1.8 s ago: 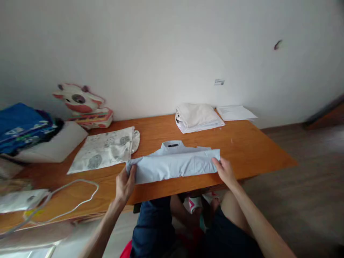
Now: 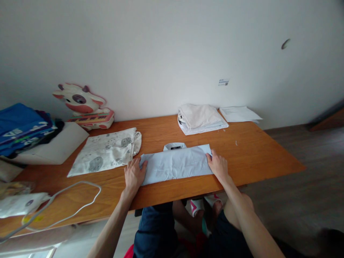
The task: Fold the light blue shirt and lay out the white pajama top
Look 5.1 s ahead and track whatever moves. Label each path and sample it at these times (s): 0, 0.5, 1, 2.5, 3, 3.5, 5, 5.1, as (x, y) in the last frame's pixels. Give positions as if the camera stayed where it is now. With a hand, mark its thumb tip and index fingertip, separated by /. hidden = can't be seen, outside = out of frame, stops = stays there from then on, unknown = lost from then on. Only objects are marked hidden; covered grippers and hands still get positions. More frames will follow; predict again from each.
light blue collared shirt: (176, 163) (176, 164) (175, 164) (177, 164) (178, 166) (178, 167) (188, 194) (188, 195)
left hand: (145, 162)/(143, 159) (145, 161)/(143, 158) (142, 163)/(140, 165) (145, 165)/(142, 163) (149, 166)/(141, 156) (144, 166)/(142, 163) (144, 217)/(152, 211) (145, 214)/(152, 209)
right hand: (208, 155)/(211, 154) (209, 154)/(212, 153) (210, 153)/(211, 154) (210, 155)/(210, 155) (170, 170)/(171, 154) (184, 160)/(179, 148) (235, 205)/(231, 186) (237, 206)/(231, 186)

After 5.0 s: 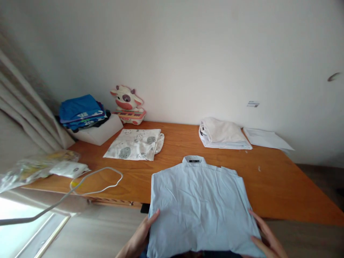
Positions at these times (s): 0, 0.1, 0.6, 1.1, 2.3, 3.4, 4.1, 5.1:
light blue collared shirt: (199, 206) (199, 208) (197, 210) (196, 208) (191, 173) (193, 220) (190, 214) (194, 227)
left hand: (159, 212)/(164, 210) (160, 210)/(163, 209) (159, 212)/(162, 213) (157, 201)/(158, 200) (160, 148)/(162, 144) unknown
right hand: (253, 235)/(250, 213) (256, 236)/(249, 212) (262, 244)/(250, 214) (255, 228)/(248, 207) (240, 163)/(237, 163) outside (227, 158)/(227, 157) outside

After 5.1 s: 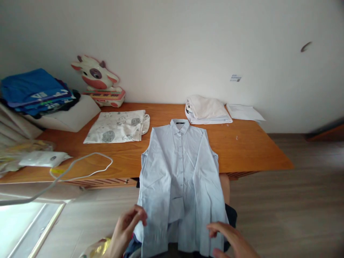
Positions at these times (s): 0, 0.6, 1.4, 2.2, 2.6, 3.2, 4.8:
light blue collared shirt: (182, 186) (184, 181) (184, 179) (190, 182) (189, 182) (190, 182) (180, 182)
left hand: (143, 211)/(146, 216) (147, 213)/(143, 206) (153, 231)/(147, 224) unknown
right hand: (213, 244)/(205, 223) (145, 169)/(148, 164) (148, 144)/(149, 139) (174, 141)/(170, 133) (173, 141)/(171, 132) (177, 146)/(178, 136) unknown

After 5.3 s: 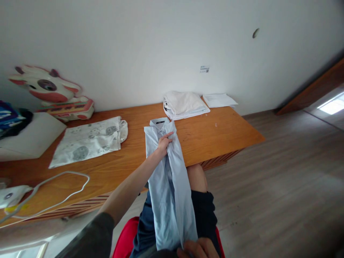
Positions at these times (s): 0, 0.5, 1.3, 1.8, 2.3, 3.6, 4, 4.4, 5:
light blue collared shirt: (170, 183) (169, 181) (169, 182) (171, 185) (171, 188) (164, 149) stops
left hand: (174, 140)/(173, 133) (170, 140)/(165, 130) (157, 216)/(161, 213) (157, 240)/(159, 233) outside/(153, 242) (147, 135)/(144, 131) (133, 152)/(130, 146) (150, 165)/(147, 156) (159, 154)/(157, 144)

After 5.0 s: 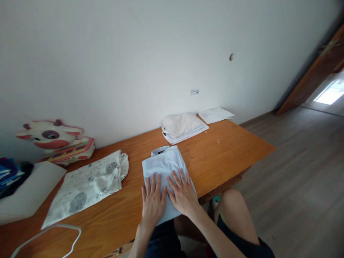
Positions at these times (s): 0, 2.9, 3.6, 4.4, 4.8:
white patterned pajama top: (86, 188) (86, 188) (106, 185) (158, 198) (148, 174)
left hand: (164, 187)/(161, 174) (133, 170)/(136, 167) (146, 186)/(135, 178) (163, 201)/(159, 188) (154, 179)/(149, 169)
right hand: (169, 189)/(167, 175) (203, 145)/(203, 140) (204, 155)/(203, 149) (178, 208)/(176, 187) (163, 170)/(160, 161)

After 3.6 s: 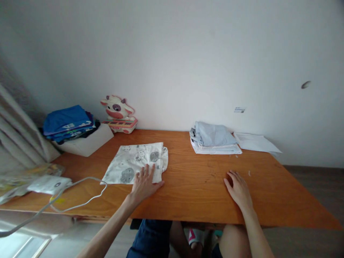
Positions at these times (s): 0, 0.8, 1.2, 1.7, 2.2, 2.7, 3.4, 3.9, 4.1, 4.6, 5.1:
white patterned pajama top: (136, 163) (170, 198) (168, 172) (173, 159) (170, 170) (173, 184) (173, 187) (172, 181) (172, 181) (170, 195) (172, 209)
left hand: (163, 181)/(157, 168) (173, 203)/(174, 189) (172, 178)/(170, 167) (160, 143)/(157, 142) (148, 183)/(149, 180) (164, 214)/(167, 196) (143, 229)/(151, 225) (165, 224)/(165, 200) (166, 222)/(167, 202) (141, 246)/(137, 254) (105, 235)/(101, 237)
right hand: (227, 180)/(227, 173) (185, 219)/(190, 197) (180, 174)/(181, 164) (185, 145)/(186, 142) (195, 191)/(196, 177) (197, 219)/(184, 205) (202, 233)/(191, 219) (178, 250)/(178, 223) (173, 230)/(174, 208) outside/(184, 251) outside

